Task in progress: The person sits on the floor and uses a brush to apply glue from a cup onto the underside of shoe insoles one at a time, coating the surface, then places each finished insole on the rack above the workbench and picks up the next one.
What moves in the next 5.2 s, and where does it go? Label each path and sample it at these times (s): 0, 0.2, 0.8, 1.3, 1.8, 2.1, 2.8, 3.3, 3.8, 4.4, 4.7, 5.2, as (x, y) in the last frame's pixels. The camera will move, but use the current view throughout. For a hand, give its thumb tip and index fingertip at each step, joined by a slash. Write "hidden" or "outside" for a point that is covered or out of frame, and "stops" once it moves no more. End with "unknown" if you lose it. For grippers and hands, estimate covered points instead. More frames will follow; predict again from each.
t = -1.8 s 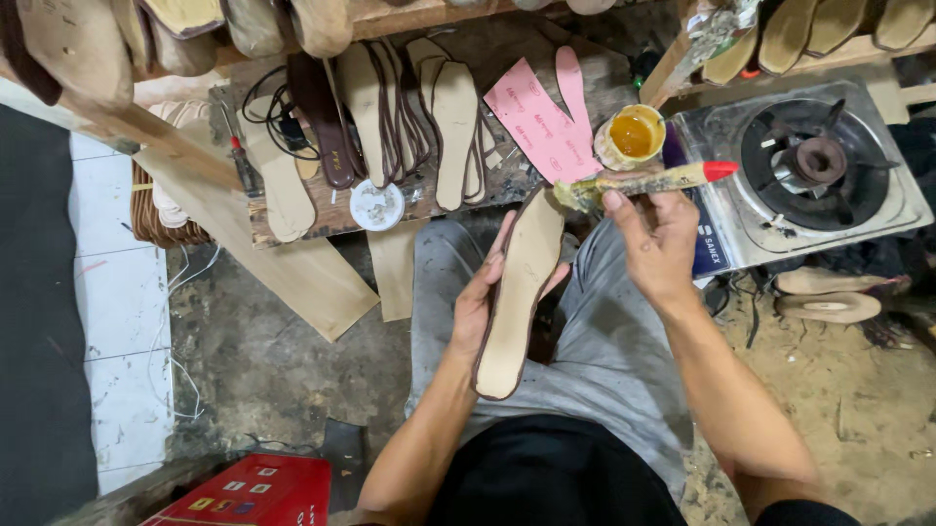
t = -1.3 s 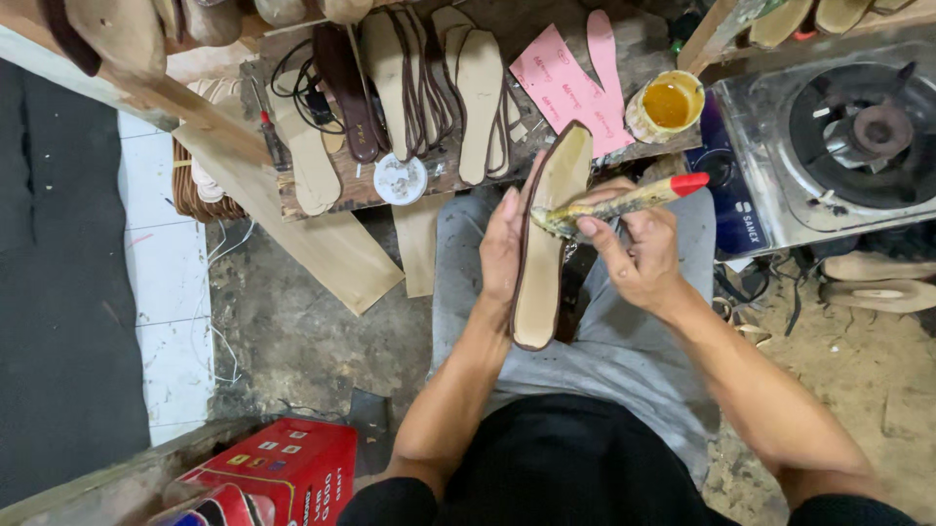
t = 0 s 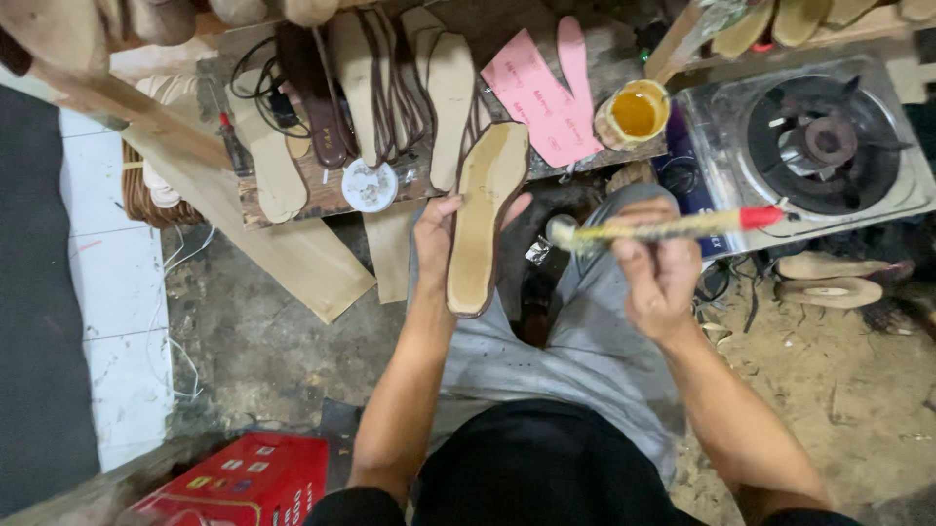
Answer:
glue brush with red-tipped handle: (665, 228) (699, 97) (667, 106) (654, 158) (559, 315) (618, 226) (599, 273) (619, 215) (575, 297) (652, 232) (649, 227) (644, 225)
beige insole with brown edging: (484, 216) (473, 235) (491, 263) (534, 252) (521, 209) (519, 217) (489, 195) (536, 212) (513, 195) (575, 39) (626, 19) (627, 28)
left hand: (453, 199)/(492, 167) (429, 211)/(479, 183) (448, 248)/(482, 208) (506, 255)/(549, 196) (483, 204)/(520, 159) (483, 217)/(521, 165) (466, 209)/(463, 144) (508, 238)/(533, 168) (483, 200)/(508, 151) (548, 14)/(569, 6) outside outside
right hand: (621, 242)/(617, 232) (670, 111)/(681, 111) (651, 125)/(671, 124) (607, 170)/(606, 162) (532, 321)/(527, 300) (583, 230)/(581, 216) (565, 267)/(567, 255) (586, 214)/(585, 202) (549, 314)/(544, 294) (650, 235)/(638, 229) (643, 233)/(633, 224) (642, 231)/(632, 222)

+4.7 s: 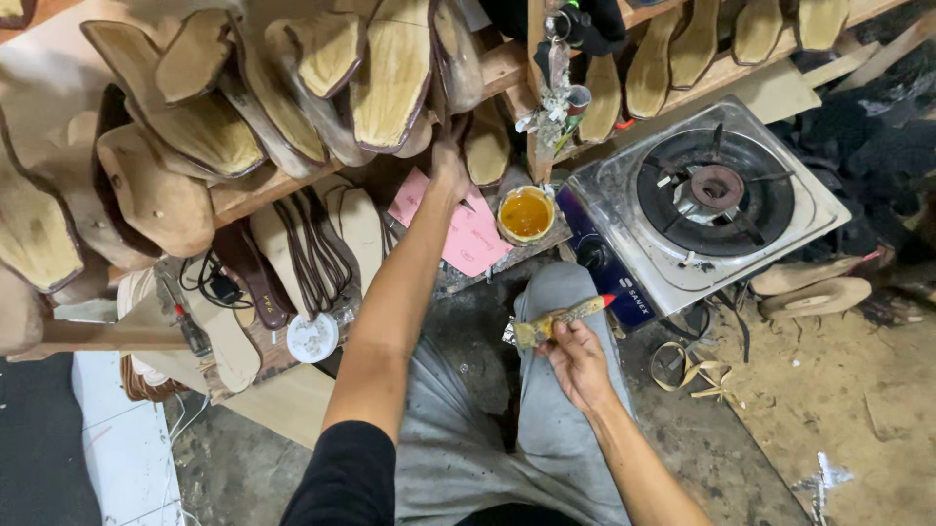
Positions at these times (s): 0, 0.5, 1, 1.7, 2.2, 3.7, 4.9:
glue brush with red-tipped handle: (563, 319) (557, 319) (555, 320) (555, 334) (551, 326) (756, 189) (526, 242)
beige insole with brown edging: (363, 234) (363, 234) (363, 234) (363, 234) (364, 262) (412, 441) (431, 416)
left hand: (448, 106)/(463, 86) (488, 126)/(478, 109) (488, 112)/(480, 119) (407, 262)/(402, 230) (367, 278)/(346, 273) (360, 454)/(385, 384) (387, 424)/(394, 361)
right hand: (559, 326)/(548, 319) (556, 325)/(545, 318) (554, 325)/(542, 321) (540, 341)/(533, 319) (544, 333)/(535, 316) (717, 173)/(740, 158) (518, 253)/(527, 246)

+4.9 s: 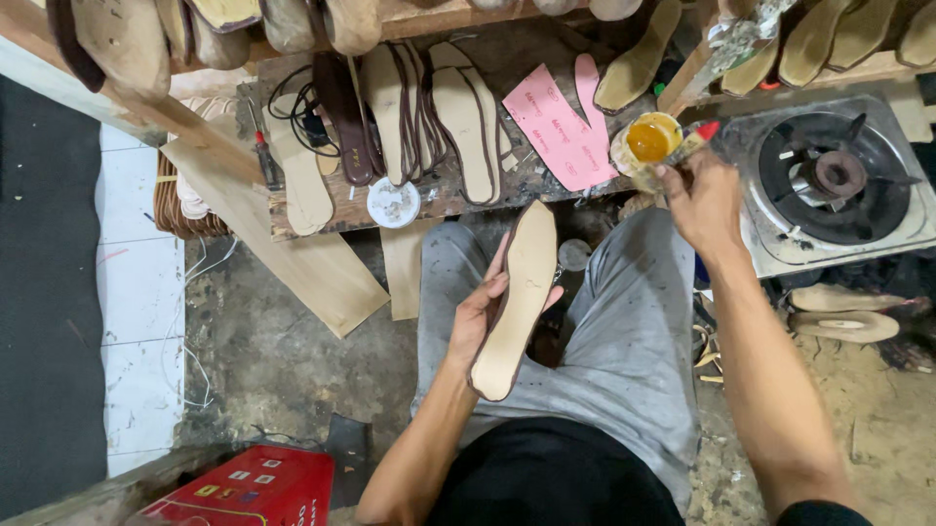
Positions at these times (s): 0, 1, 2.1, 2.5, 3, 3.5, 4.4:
glue brush with red-tipped handle: (676, 155) (579, 271) (592, 293) (596, 290) (605, 280) (583, 314) (701, 137)
beige insole with brown edging: (516, 300) (524, 249) (509, 262) (515, 260) (521, 258) (507, 243) (441, 267)
left hand: (505, 281)/(514, 231) (485, 219)/(519, 186) (495, 248)/(490, 200) (500, 246)/(499, 194) (508, 244)/(507, 192) (490, 233)/(482, 191) (393, 263)/(452, 216)
right hand: (665, 164)/(673, 161) (559, 284)/(553, 272) (565, 303)/(563, 289) (571, 301)/(567, 287) (577, 289)/(574, 275) (564, 320)/(563, 312) (685, 146)/(694, 151)

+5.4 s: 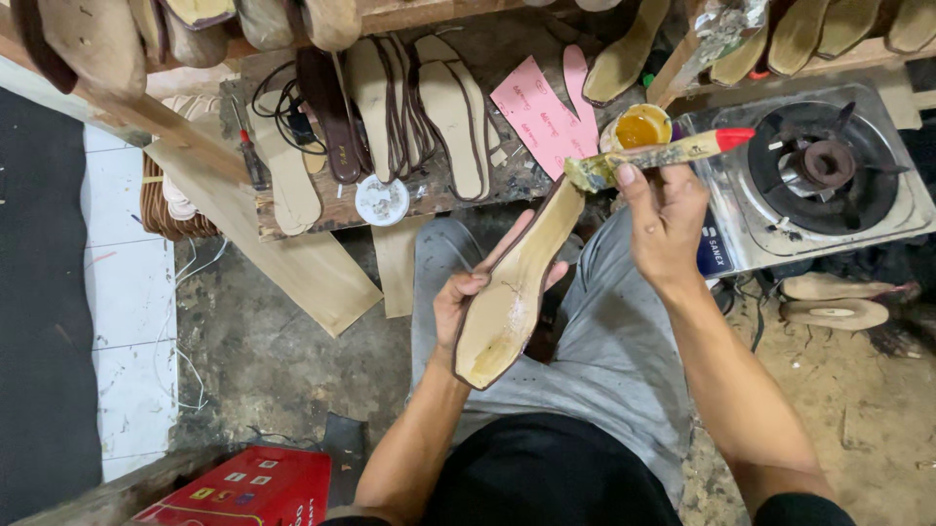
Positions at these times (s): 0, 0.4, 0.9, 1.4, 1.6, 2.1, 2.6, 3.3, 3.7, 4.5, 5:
glue brush with red-tipped handle: (658, 155) (573, 248) (564, 318) (552, 328) (564, 325) (600, 176) (621, 189) (672, 248) (678, 245) (670, 249) (656, 243)
beige insole with brown edging: (521, 281) (531, 257) (507, 247) (478, 239) (467, 228) (511, 269) (504, 258) (555, 64) (564, 60) stops
beige insole with brown edging: (450, 129) (450, 129) (450, 129) (450, 129) (450, 129) (450, 129) (450, 129) (450, 129) (450, 129) (448, 114) (451, 95)
left hand: (477, 285)/(530, 214) (473, 229)/(535, 198) (474, 237)/(500, 198) (437, 234)/(442, 193) (425, 228)/(425, 183) (475, 281)/(509, 207) (470, 260)/(506, 198) (536, 8)/(571, 19) outside (497, 159)/(449, 113) (504, 127)/(438, 81)
right hand: (626, 171)/(624, 163) (552, 259)/(546, 246) (544, 324)/(535, 315) (527, 328)/(520, 314) (532, 324)/(531, 311) (574, 180)/(576, 170) (601, 202)/(595, 192) (679, 251)/(662, 249) (686, 249)/(665, 246) (674, 252)/(659, 253) (660, 243)/(646, 244)

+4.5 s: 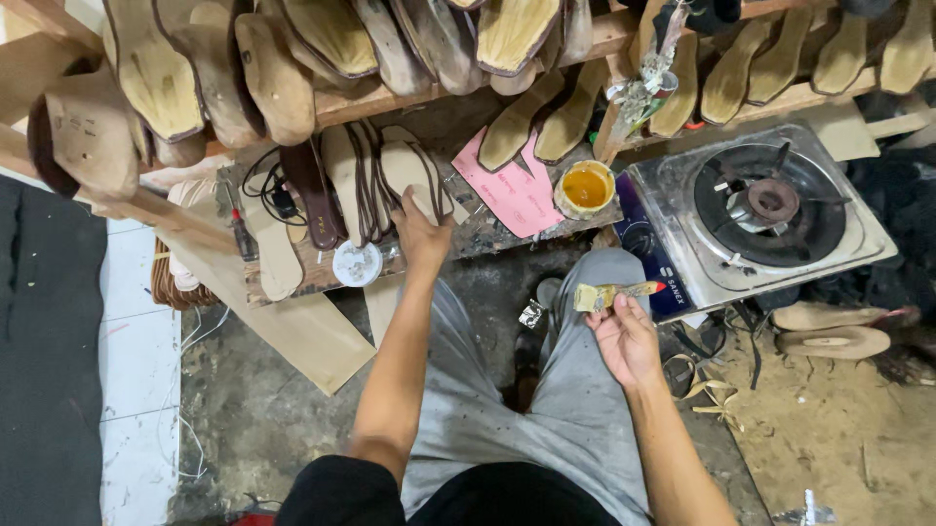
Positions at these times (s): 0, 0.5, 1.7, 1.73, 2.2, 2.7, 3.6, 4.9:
glue brush with red-tipped handle: (619, 292) (605, 287) (614, 288) (612, 286) (624, 267) (621, 270) (617, 269) (639, 205)
beige insole with brown edging: (411, 183) (414, 166) (436, 284) (435, 293) (420, 340) (434, 344) (96, 277) (458, 352)
left hand: (455, 219)/(408, 182) (460, 191)/(396, 156) (433, 300)/(416, 251) (431, 307)/(420, 256) (370, 332)/(423, 289) (391, 329)/(433, 300) outside/(11, 219) (427, 324)/(466, 300)
right hand: (623, 294)/(609, 296) (609, 287)/(596, 288) (618, 287)/(603, 288) (617, 286)/(602, 287) (617, 267)/(607, 263) (617, 270)/(608, 268) (614, 271)/(605, 262) (620, 209)/(619, 205)

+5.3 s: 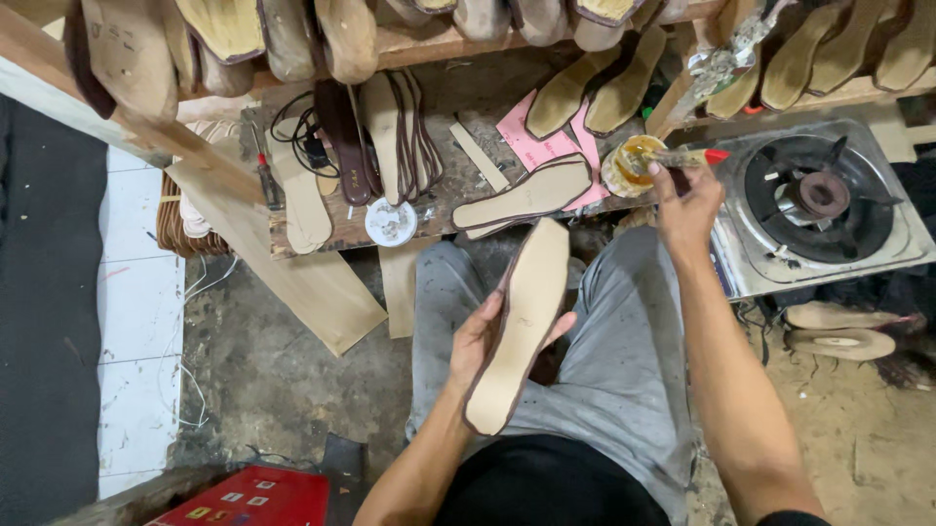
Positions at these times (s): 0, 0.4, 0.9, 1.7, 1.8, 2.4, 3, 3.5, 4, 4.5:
glue brush with red-tipped handle: (676, 158) (674, 194) (656, 210) (685, 161) (677, 152) (668, 161) (631, 214) (571, 291) (569, 365) (564, 352)
beige insole with brown edging: (519, 324) (562, 268) (459, 219) (487, 326) (487, 326) (499, 312) (535, 308) (521, 263) (495, 253) (481, 235)
left hand: (495, 291)/(531, 253) (530, 245)/(573, 188) (408, 210)/(447, 169) (461, 299)/(485, 263) (458, 298)/(486, 268) (478, 286)/(495, 245) (524, 277)/(545, 231) (469, 238)/(514, 207) (477, 247)/(477, 202) (463, 230)/(463, 193)
right hand: (656, 168)/(662, 157) (641, 200)/(643, 197) (637, 212)/(637, 217) (661, 167)/(663, 166) (661, 164)/(665, 151) (663, 176)/(669, 173) (601, 220)/(599, 210) (550, 304)/(543, 292) (544, 366)/(538, 349) (546, 355)/(538, 340)

